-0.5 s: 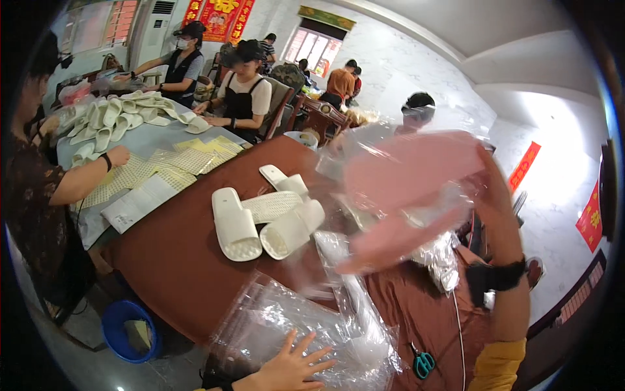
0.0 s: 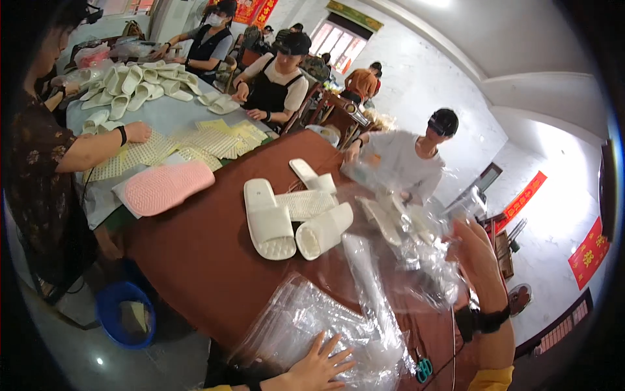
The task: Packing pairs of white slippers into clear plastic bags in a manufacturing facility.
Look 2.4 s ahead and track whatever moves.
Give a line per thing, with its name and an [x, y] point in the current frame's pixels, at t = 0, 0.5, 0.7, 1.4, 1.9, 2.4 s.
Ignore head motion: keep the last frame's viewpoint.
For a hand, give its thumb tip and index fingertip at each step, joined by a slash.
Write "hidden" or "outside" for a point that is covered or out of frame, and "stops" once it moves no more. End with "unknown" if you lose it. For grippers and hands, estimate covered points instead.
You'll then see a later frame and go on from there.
large clear plastic bag: [405, 239] [386, 310] [317, 301] [331, 352] stops
left hand: [345, 385]/[355, 363] [338, 386]/[351, 360] [320, 364]/[325, 347] [309, 390]/[308, 381] [329, 382]/[347, 360] [349, 381]/[358, 356]
right hand: [465, 221]/[459, 226] [427, 353]/[420, 357] [390, 364]/[385, 364] [378, 370]/[384, 359] [395, 355]/[401, 340] [409, 334]/[411, 321]

